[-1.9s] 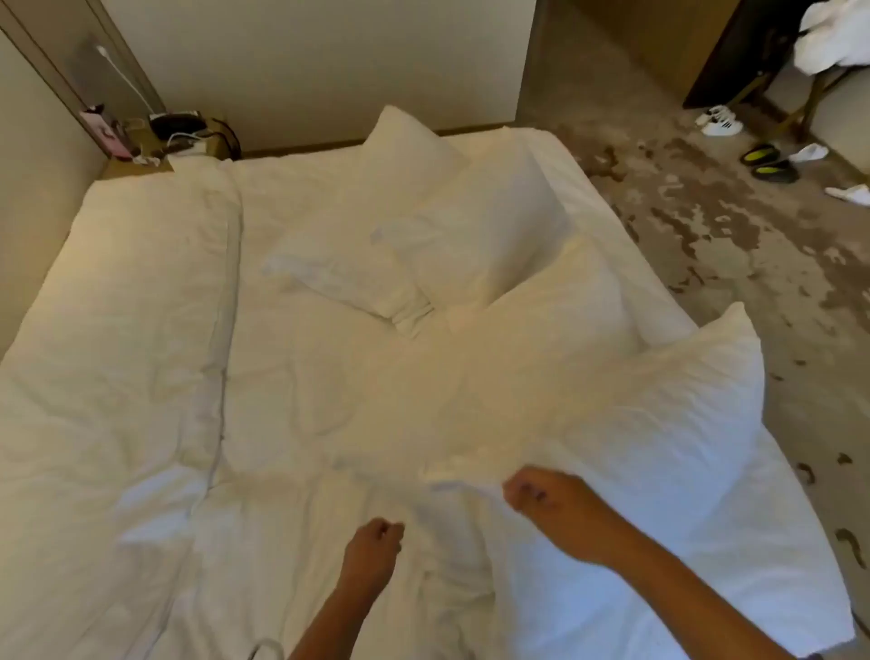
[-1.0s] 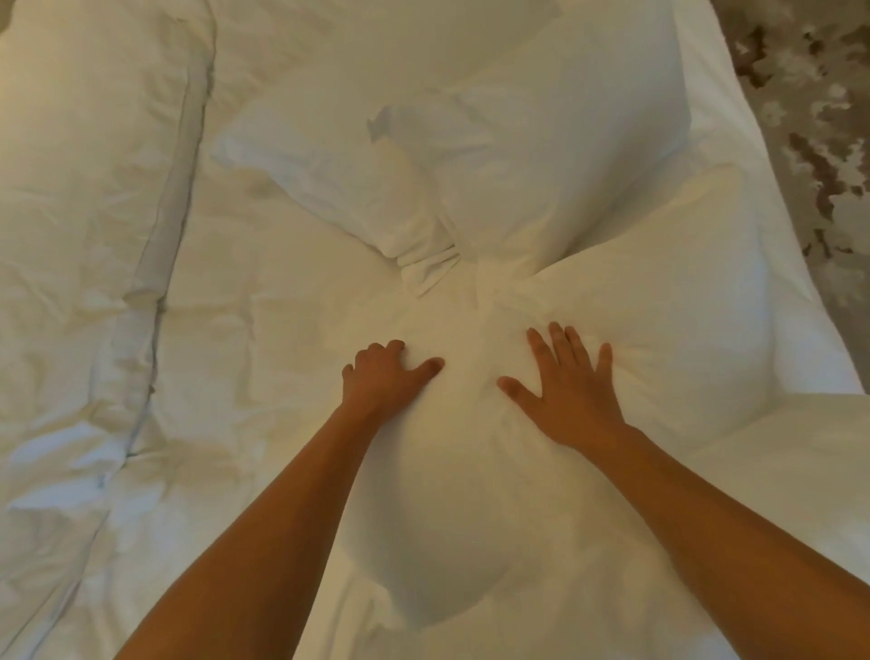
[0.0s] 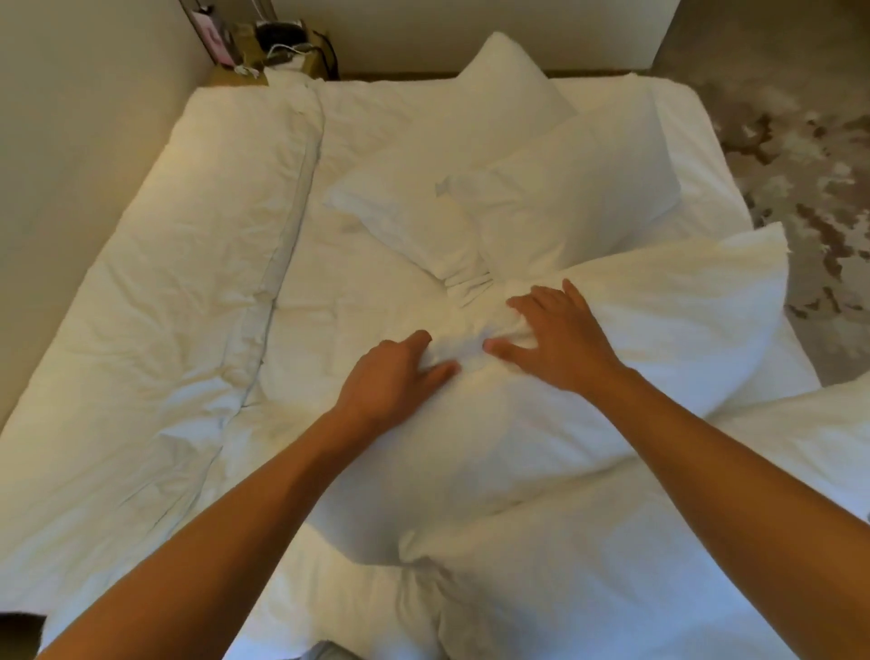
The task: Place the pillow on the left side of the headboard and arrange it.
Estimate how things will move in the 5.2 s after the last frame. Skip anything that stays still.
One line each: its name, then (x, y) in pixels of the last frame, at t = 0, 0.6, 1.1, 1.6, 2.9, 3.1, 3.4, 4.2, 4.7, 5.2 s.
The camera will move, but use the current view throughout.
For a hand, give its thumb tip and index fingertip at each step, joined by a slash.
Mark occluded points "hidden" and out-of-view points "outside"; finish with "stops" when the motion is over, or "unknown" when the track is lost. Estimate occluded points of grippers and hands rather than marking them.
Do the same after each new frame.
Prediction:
large white pillow with flap: (523, 395) (223, 509) (7, 575) (50, 541) (35, 569) (30, 561) (28, 565) outside outside outside
left hand: (454, 364)/(419, 369) (123, 455)/(73, 478) outside outside outside outside outside outside outside outside
right hand: (488, 342)/(512, 307) (211, 405)/(293, 401) outside/(76, 491) (151, 454)/(196, 435) (180, 436)/(200, 459) (151, 440)/(179, 447) (175, 445)/(195, 451) outside (24, 424)/(39, 439) (86, 440)/(110, 433)

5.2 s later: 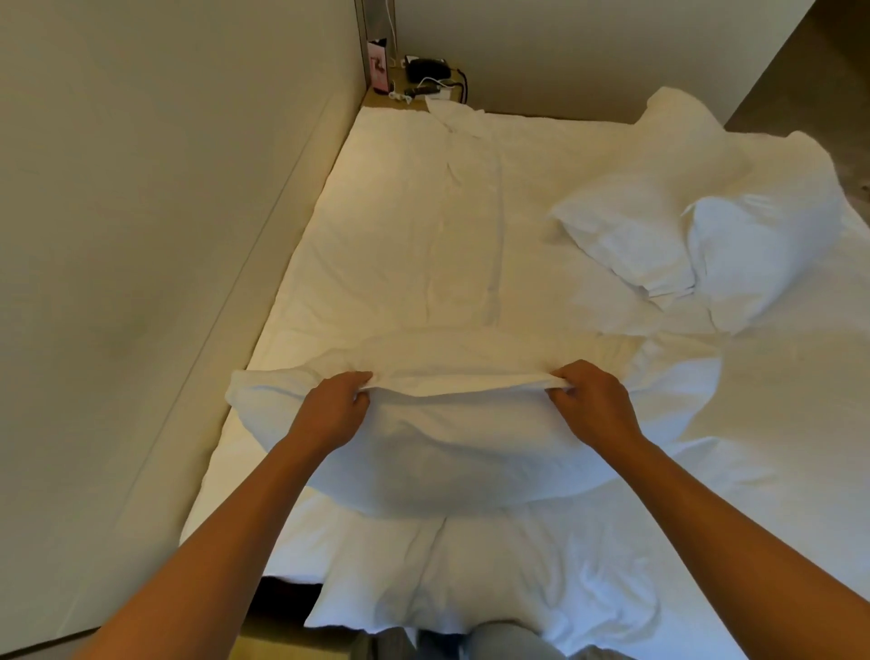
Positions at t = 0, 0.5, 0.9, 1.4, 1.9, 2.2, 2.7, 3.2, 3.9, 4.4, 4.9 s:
large white pillow with flap: (469, 422) (486, 403) (481, 369) (458, 368) (329, 303) (261, 324) (286, 346) (283, 350) (294, 337) (232, 312) (200, 302)
left hand: (363, 392)/(366, 375) (376, 389)/(373, 374) (344, 339)/(344, 356) (298, 296)/(305, 313) (147, 306)/(160, 324) (91, 355)/(107, 370) (147, 370)/(142, 394) (127, 375)/(131, 399) (135, 363)/(150, 386) (55, 333)/(75, 355) (162, 338)/(113, 315)
right hand: (552, 384)/(555, 382) (543, 385)/(541, 386) (553, 330)/(545, 333) (528, 265)/(520, 278) (411, 188)/(404, 194) (324, 195)/(322, 198) (344, 222)/(349, 229) (346, 221)/(354, 228) (330, 201)/(332, 205) (248, 162)/(255, 172) (240, 278)/(236, 254)

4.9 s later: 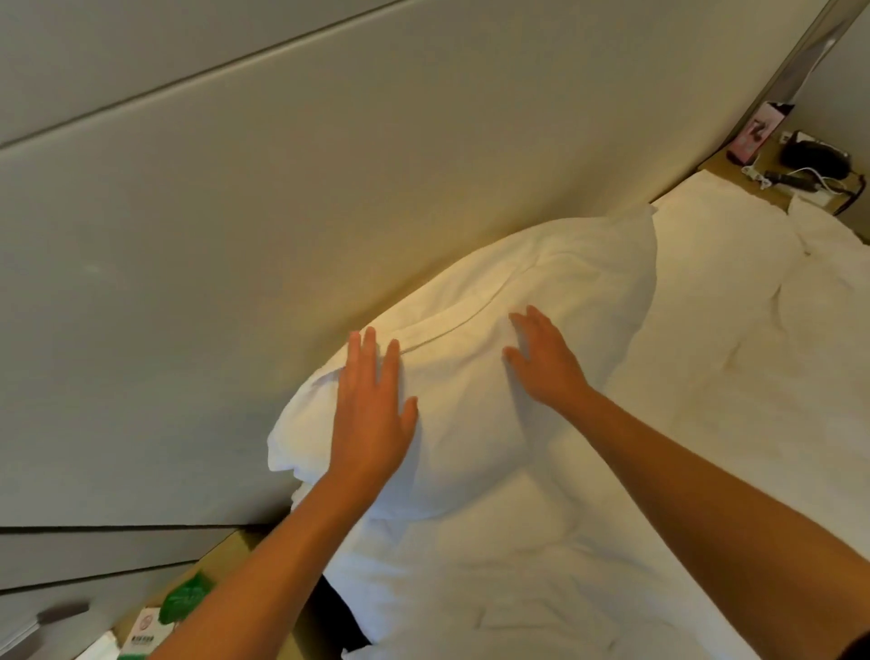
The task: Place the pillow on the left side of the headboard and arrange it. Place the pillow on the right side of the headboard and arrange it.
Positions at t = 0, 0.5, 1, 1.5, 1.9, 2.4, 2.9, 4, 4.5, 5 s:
left hand: (415, 392)/(392, 342) (416, 442)/(407, 398) (538, 542)/(533, 492) outside outside outside outside outside outside outside
right hand: (507, 347)/(516, 316) (488, 409)/(497, 378) (626, 607)/(646, 573) outside outside outside outside outside outside outside

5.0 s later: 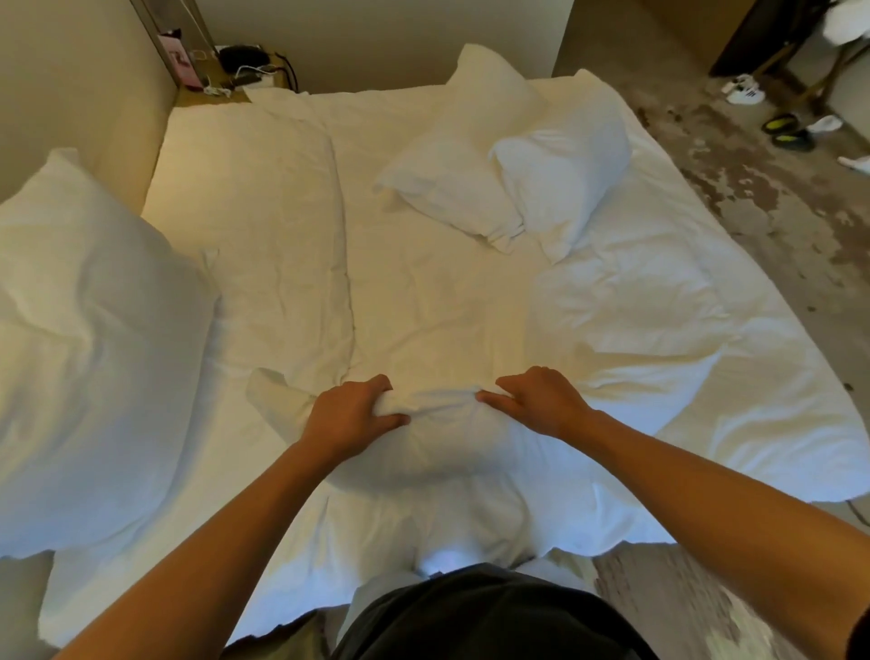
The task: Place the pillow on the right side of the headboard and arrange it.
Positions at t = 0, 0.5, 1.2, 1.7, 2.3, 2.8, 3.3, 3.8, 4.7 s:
plain white pillow: (476, 422) (479, 440) (466, 423) (469, 427) (473, 432) (451, 436) (475, 421) (378, 357) (351, 431)
left hand: (408, 414)/(388, 394) (422, 398)/(420, 397) (414, 355)/(411, 364) (422, 385)/(415, 381) (409, 387)/(402, 396) (389, 400)/(392, 413) (381, 373)/(390, 383) (244, 377)/(259, 385) (155, 472)/(153, 492)
right hand: (484, 394)/(528, 401) (507, 405)/(532, 405) (549, 368)/(560, 374) (544, 374)/(561, 381) (542, 377)/(549, 383) (542, 368)/(533, 369) (549, 334)/(550, 349) (451, 282)/(445, 295) (324, 349)/(344, 347)

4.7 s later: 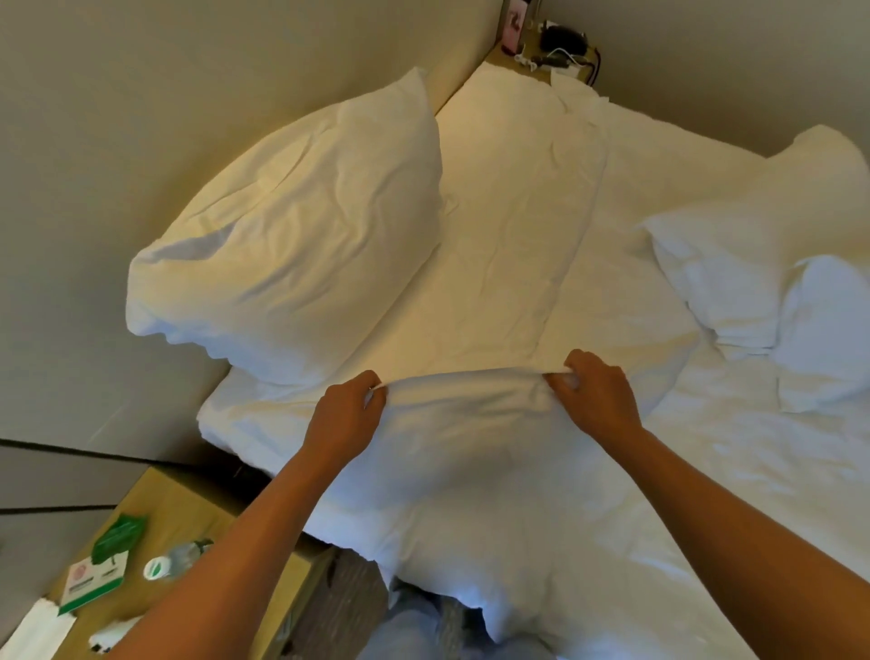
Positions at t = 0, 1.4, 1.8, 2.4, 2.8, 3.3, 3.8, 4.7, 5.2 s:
plain white pillow: (476, 429) (501, 376) (468, 317) (427, 262) (396, 252) (416, 256) (394, 253) (353, 228) (360, 251)
left hand: (381, 388)/(372, 405) (366, 342)/(363, 360) (323, 286)/(329, 305) (325, 267)/(335, 288) (320, 281)/(326, 297) (343, 277)/(352, 294) (386, 305)/(369, 270) (354, 307)/(366, 263) (376, 325)/(383, 295)
right hand: (555, 372)/(573, 381) (559, 316)/(553, 325) (541, 241)/(535, 252) (491, 167)/(488, 181) (453, 188)/(456, 200) (474, 179)/(483, 197) (435, 272)/(457, 244) (391, 249)/(433, 237) (414, 286)/(433, 274)

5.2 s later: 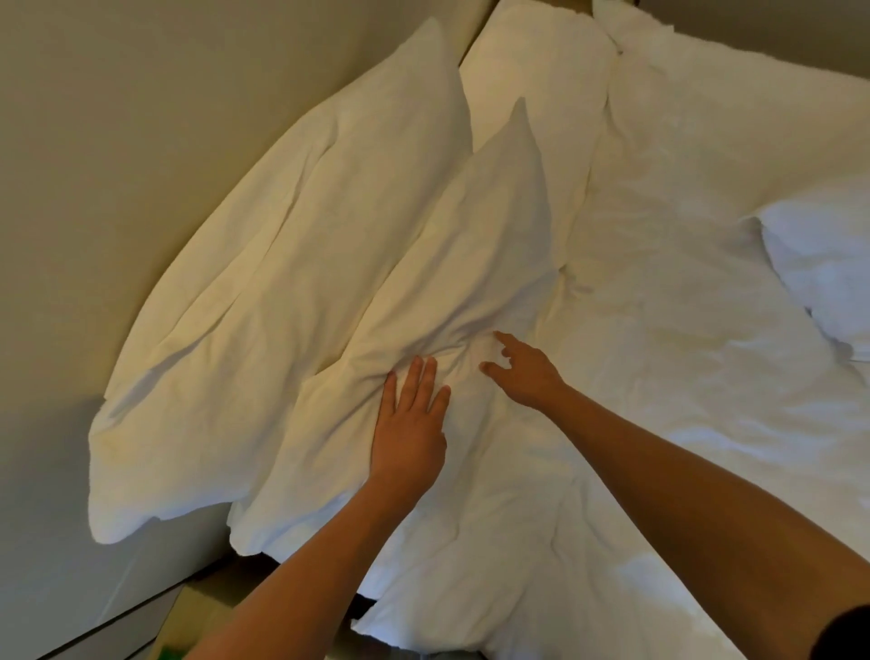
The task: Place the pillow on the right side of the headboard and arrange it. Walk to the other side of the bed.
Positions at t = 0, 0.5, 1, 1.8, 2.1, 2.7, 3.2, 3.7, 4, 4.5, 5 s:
plain white pillow: (415, 354) (442, 407) (442, 407) hidden hidden hidden hidden hidden hidden hidden hidden
left hand: (440, 432)/(443, 386) (616, 496)/(601, 486) outside outside outside unknown
right hand: (480, 362)/(498, 333) (729, 549)/(729, 521) outside outside outside unknown

